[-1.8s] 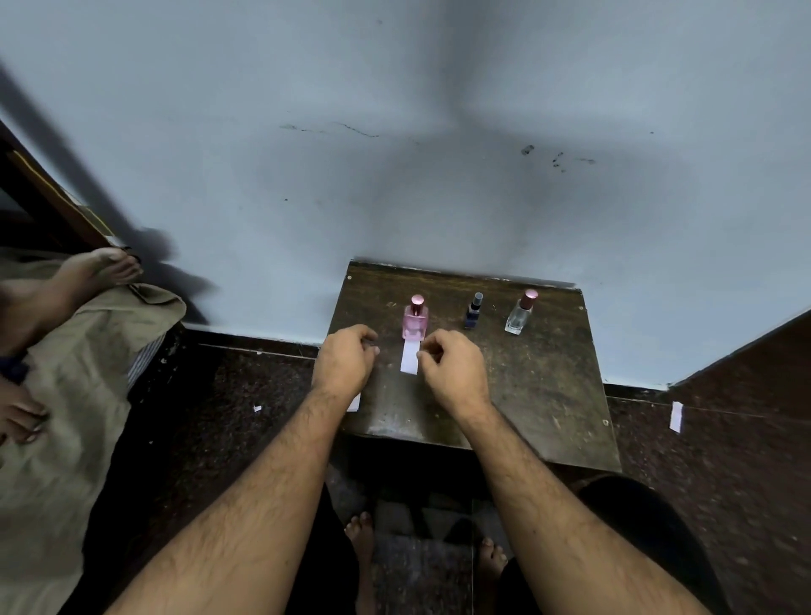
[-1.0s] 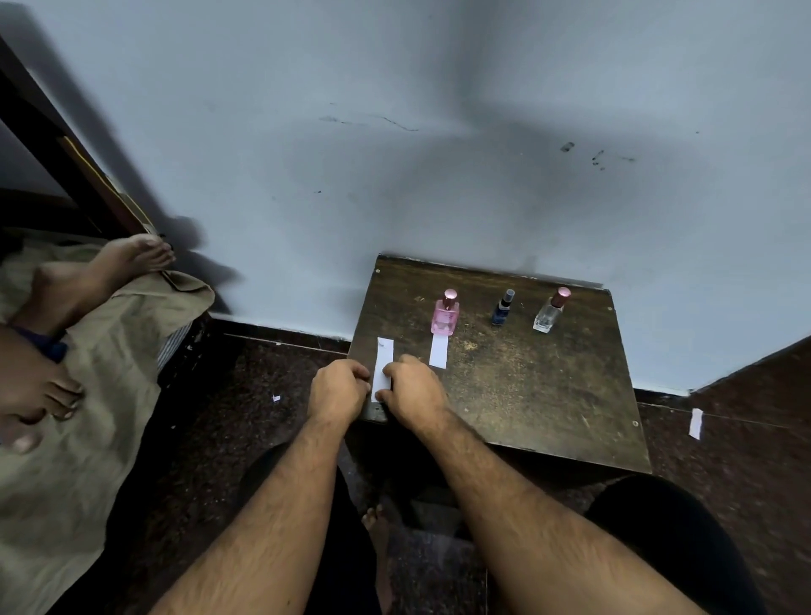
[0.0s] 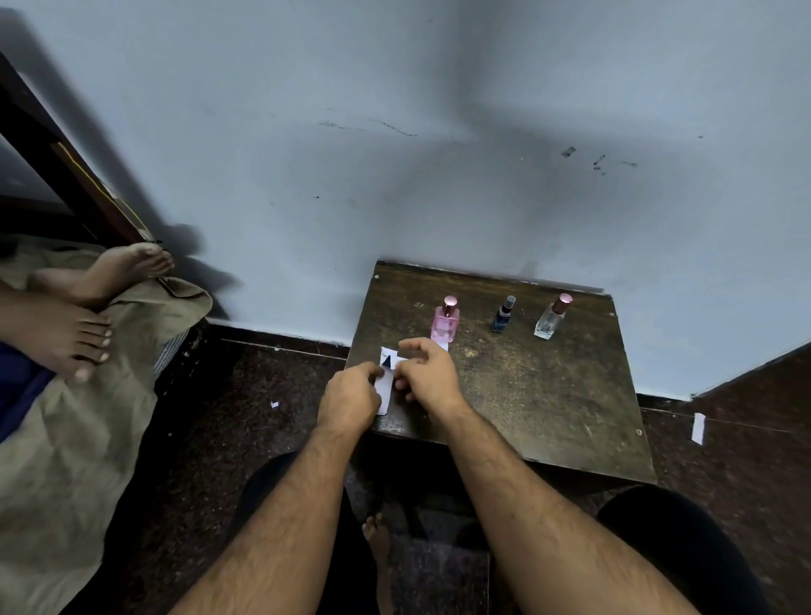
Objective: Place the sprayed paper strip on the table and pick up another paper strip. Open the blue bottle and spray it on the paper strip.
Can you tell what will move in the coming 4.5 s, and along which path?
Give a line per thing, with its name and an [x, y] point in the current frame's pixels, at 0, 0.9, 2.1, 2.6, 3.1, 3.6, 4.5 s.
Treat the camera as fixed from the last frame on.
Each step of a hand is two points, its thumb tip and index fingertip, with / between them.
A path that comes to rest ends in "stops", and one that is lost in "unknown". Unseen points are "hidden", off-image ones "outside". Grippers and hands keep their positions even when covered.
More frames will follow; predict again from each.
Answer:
white paper strip: [392, 364] [407, 357] [508, 370] [629, 397] [577, 334] [562, 386] [554, 339]
left hand: [368, 388]/[383, 369] [385, 361]/[372, 371] [438, 311]/[449, 350] [492, 305]/[493, 309] [460, 301]/[463, 296] [473, 352]/[476, 355] [501, 328]/[495, 308]
right hand: [403, 371]/[399, 353] [420, 356]/[416, 369] [484, 364]/[475, 341] [558, 360]/[545, 334] [560, 357]/[558, 359] [534, 354]/[535, 346] [502, 323]/[507, 323]

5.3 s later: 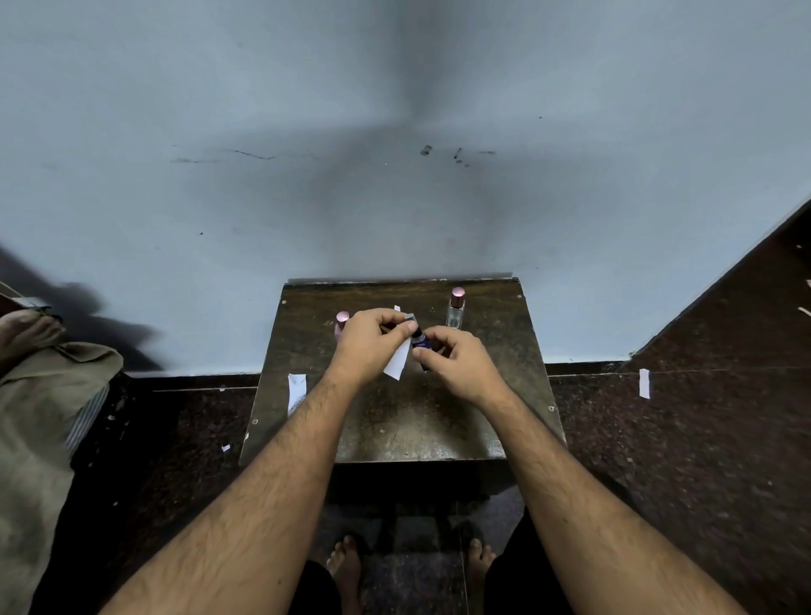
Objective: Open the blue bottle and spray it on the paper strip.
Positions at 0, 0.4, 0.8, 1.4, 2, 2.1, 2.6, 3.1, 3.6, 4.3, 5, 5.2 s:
white paper strip: [399, 354] [407, 355] [413, 355] [400, 355] hidden hidden hidden [392, 331] [351, 243] [350, 3] [381, 10] [383, 7]
small blue spray bottle: [421, 339] [428, 342] [430, 342] [437, 340] [449, 339] [449, 338] [448, 339] [460, 333] [493, 280] outside outside outside
small clear bottle cap: [411, 321] [415, 324] [418, 322] [411, 317] [419, 333] [418, 334] [415, 340] stops
left hand: [413, 322]/[414, 324] [418, 318]/[415, 326] [419, 315]/[417, 328] [414, 311]/[408, 324] [417, 333]/[407, 332] [420, 335]/[410, 335] [417, 342]/[408, 341] [391, 317]/[373, 303] [316, 223]/[313, 228] [284, 18]/[260, 30] [307, 8]/[292, 19] [307, 8]/[290, 16]
right hand: [413, 351]/[412, 349] [419, 352]/[421, 345] [423, 351]/[421, 347] [429, 349]/[429, 351] [442, 347]/[445, 346] [442, 347]/[444, 343] [440, 347]/[443, 345] [443, 343]/[448, 330] [449, 261]/[455, 187] [547, 18]/outside [581, 7]/outside [591, 26]/outside

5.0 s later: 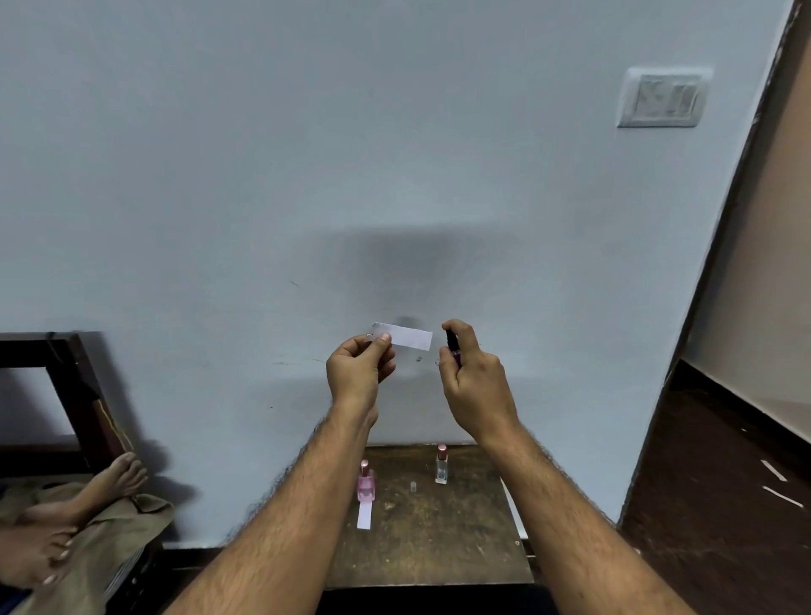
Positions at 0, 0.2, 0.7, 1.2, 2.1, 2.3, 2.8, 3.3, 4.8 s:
white paper strip: [402, 336] [402, 336] [403, 337] [403, 338] [401, 342] [400, 344] [400, 347] [388, 380] [390, 507]
small blue spray bottle: [455, 351] [457, 351] [457, 353] [460, 353] [459, 356] [462, 358] [463, 356] [459, 385] [414, 487]
left hand: [384, 337]/[378, 337] [384, 337]/[378, 337] [386, 338]/[380, 338] [384, 339]/[379, 338] [386, 343]/[379, 343] [384, 346]/[378, 345] [385, 349]/[379, 348] [374, 380]/[370, 385] [388, 496]/[390, 491]
right hand: [442, 347]/[443, 325] [446, 350]/[446, 326] [445, 350]/[447, 325] [448, 352]/[450, 324] [447, 352]/[450, 330] [450, 354]/[452, 334] [452, 355]/[457, 327] [453, 386]/[456, 370] [411, 484]/[419, 474]

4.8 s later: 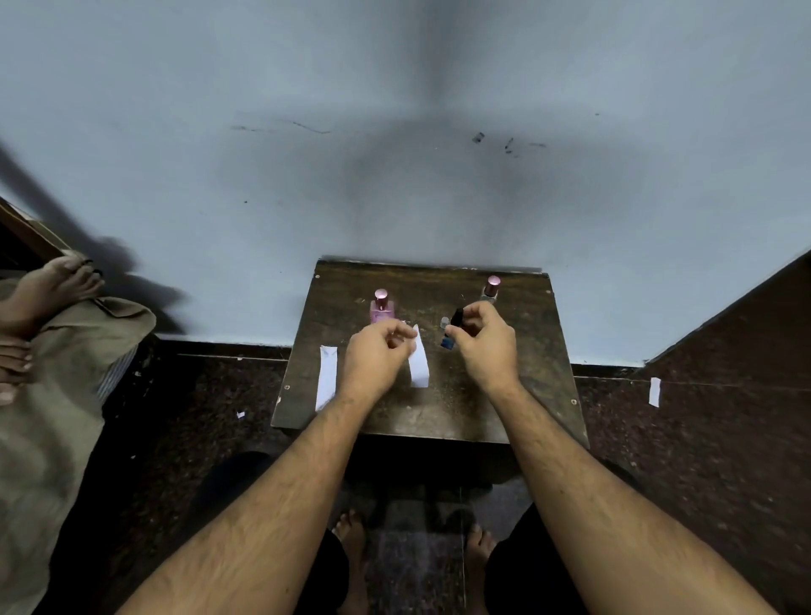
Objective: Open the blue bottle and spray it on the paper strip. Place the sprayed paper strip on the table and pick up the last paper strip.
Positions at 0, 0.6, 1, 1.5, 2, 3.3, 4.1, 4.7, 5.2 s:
white paper strip: [417, 356] [430, 358] [427, 360] [425, 361] [424, 362] [420, 355] [432, 339] [468, 286] [494, 239]
small blue spray bottle: [451, 332] [437, 329] [433, 329] [432, 329] [433, 330] [434, 315] stops
small clear bottle cap: [444, 323] [444, 323] [444, 323] [445, 318] [435, 319] [436, 300] stops
left hand: [414, 343]/[418, 337] [431, 333]/[430, 327] [432, 333]/[429, 323] [431, 333]/[430, 322] [432, 334]/[432, 326] [422, 334]/[423, 319] [425, 322]/[430, 313] [457, 279]/[441, 235] [412, 201]/[410, 197]
right hand: [447, 328]/[459, 317] [436, 334]/[437, 323] [468, 317]/[460, 301] [447, 315]/[445, 313] [439, 313]/[434, 307] [434, 313]/[435, 311] [442, 311]/[438, 316] [486, 256]/[497, 272] [541, 204]/[543, 204]

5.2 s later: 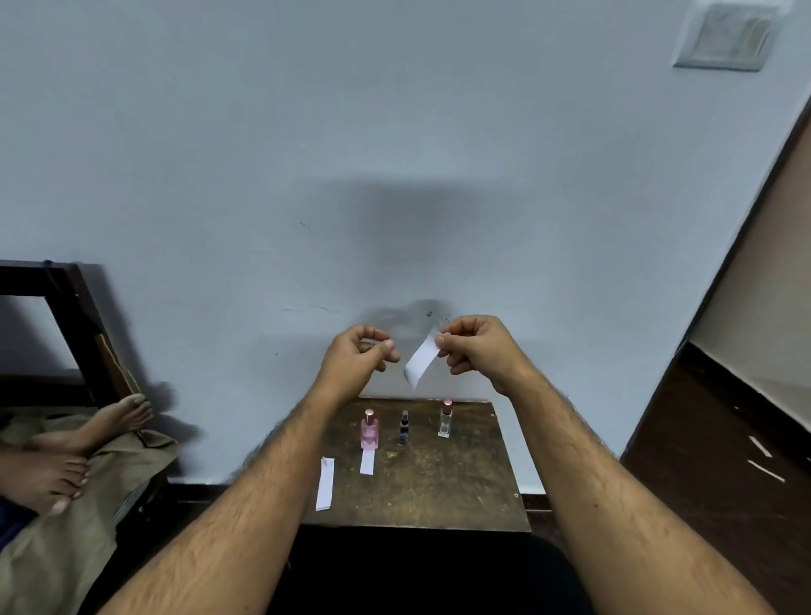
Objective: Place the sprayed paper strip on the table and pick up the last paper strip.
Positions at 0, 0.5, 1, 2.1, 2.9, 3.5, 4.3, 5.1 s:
white paper strip: [423, 356] [439, 317] [441, 295] [476, 281] [456, 349] [443, 372] [423, 433] [428, 418]
left hand: [389, 341]/[388, 340] [363, 341]/[371, 343] [368, 351]/[366, 343] [375, 354]/[377, 351] [381, 357]/[389, 357] [377, 377]/[383, 378] [380, 427]/[386, 431] [371, 447]/[376, 449]
right hand: [440, 342]/[441, 342] [453, 306]/[465, 302] [461, 287]/[472, 285] [487, 279]/[499, 275] [466, 334]/[468, 328] [451, 362]/[453, 359] [428, 421]/[431, 417] [435, 412]/[438, 408]

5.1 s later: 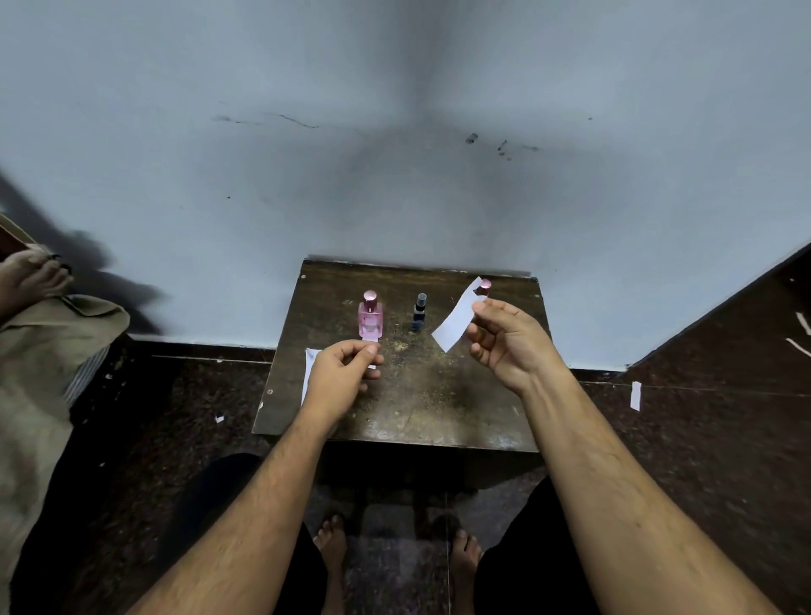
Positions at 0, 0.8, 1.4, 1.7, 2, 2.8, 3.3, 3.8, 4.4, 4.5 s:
white paper strip: [459, 316] [480, 249] [457, 283] [458, 278] [468, 257] [428, 346] [416, 358] stops
left hand: [371, 347]/[378, 349] [369, 333]/[379, 337] [369, 329]/[378, 334] [370, 327]/[381, 331] [375, 321]/[385, 326] [402, 328]/[410, 332] [416, 353]/[414, 354] [411, 345]/[406, 352] stops
right hand: [470, 307]/[477, 303] [503, 238]/[510, 234] [475, 272]/[485, 268] [475, 266]/[485, 262] [487, 240]/[497, 235] [436, 329]/[436, 326] [422, 345]/[426, 342] [419, 343]/[423, 345] [433, 314]/[435, 298] [427, 315]/[430, 293]

